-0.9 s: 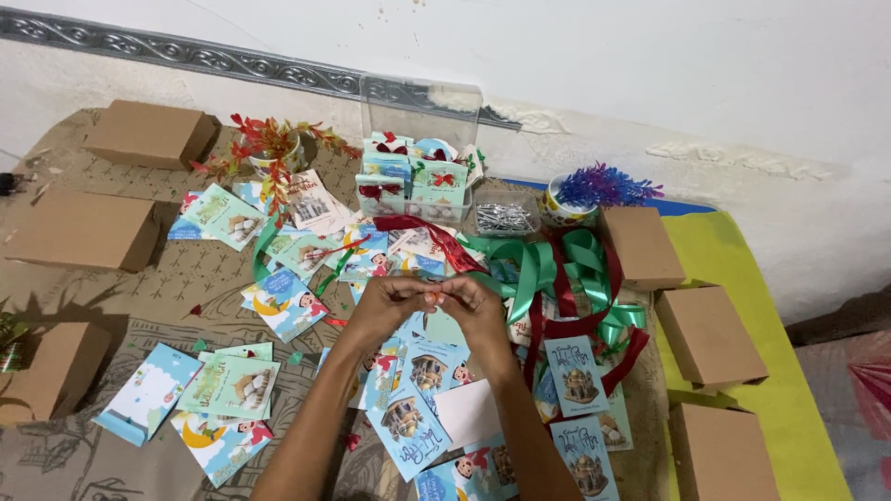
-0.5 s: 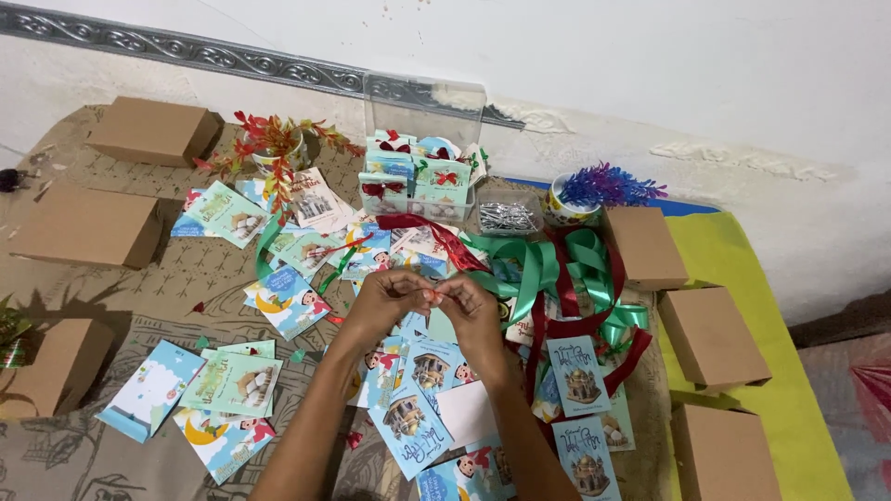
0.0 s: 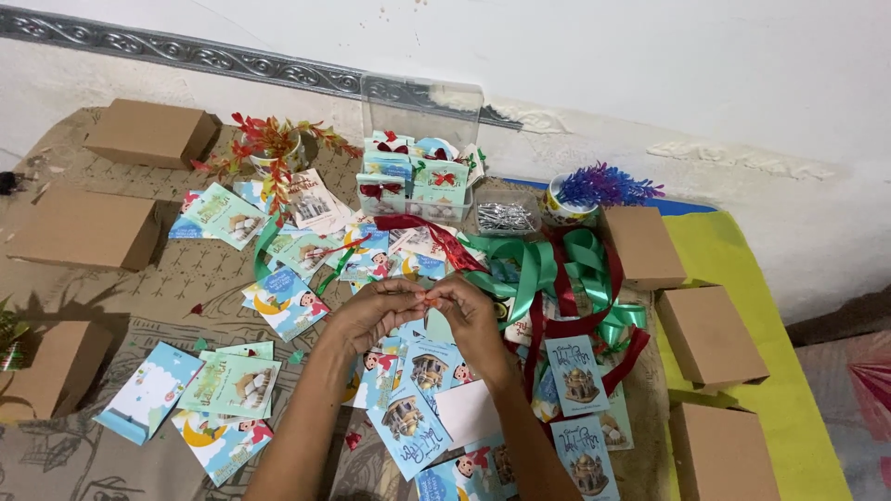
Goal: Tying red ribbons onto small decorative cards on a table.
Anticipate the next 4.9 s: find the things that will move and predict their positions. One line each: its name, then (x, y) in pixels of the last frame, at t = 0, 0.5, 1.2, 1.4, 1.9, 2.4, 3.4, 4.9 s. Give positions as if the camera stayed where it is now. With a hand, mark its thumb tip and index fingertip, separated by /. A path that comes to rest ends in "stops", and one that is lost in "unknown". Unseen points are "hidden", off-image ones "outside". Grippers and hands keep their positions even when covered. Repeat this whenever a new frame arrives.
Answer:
right hand: (435, 293)/(428, 295) (435, 297)/(435, 288) (442, 301)/(440, 295) (440, 300)/(437, 294) (438, 297)/(434, 283) (441, 290)/(438, 280) (445, 296)/(453, 290) (443, 294)/(440, 287)

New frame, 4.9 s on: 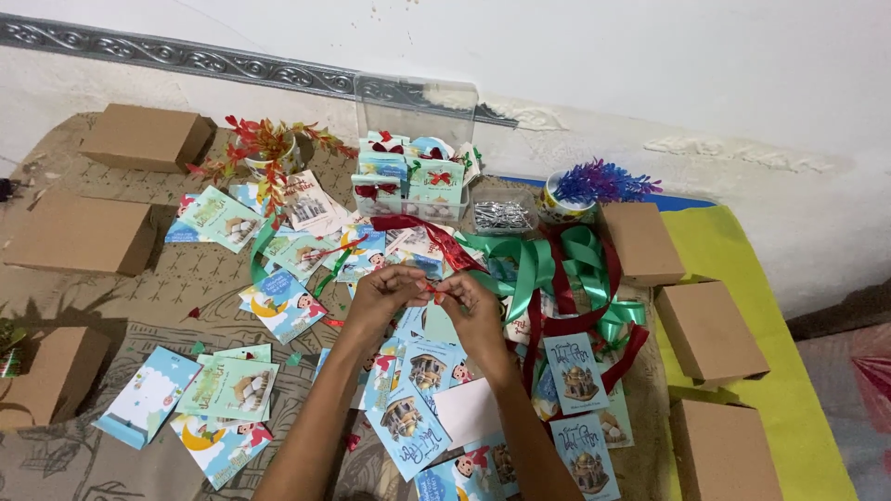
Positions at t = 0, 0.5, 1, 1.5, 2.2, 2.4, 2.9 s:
left hand: (422, 283)/(424, 273) (430, 298)/(432, 273) (431, 296)/(435, 275) (433, 304)/(434, 270) (423, 300)/(429, 274) (421, 297)/(423, 272) (385, 271)/(382, 268)
right hand: (440, 294)/(437, 287) (443, 290)/(442, 286) (442, 292)/(440, 287) (443, 292)/(440, 290) (435, 297)/(435, 288) (436, 298)/(439, 288) (469, 287)/(465, 284)

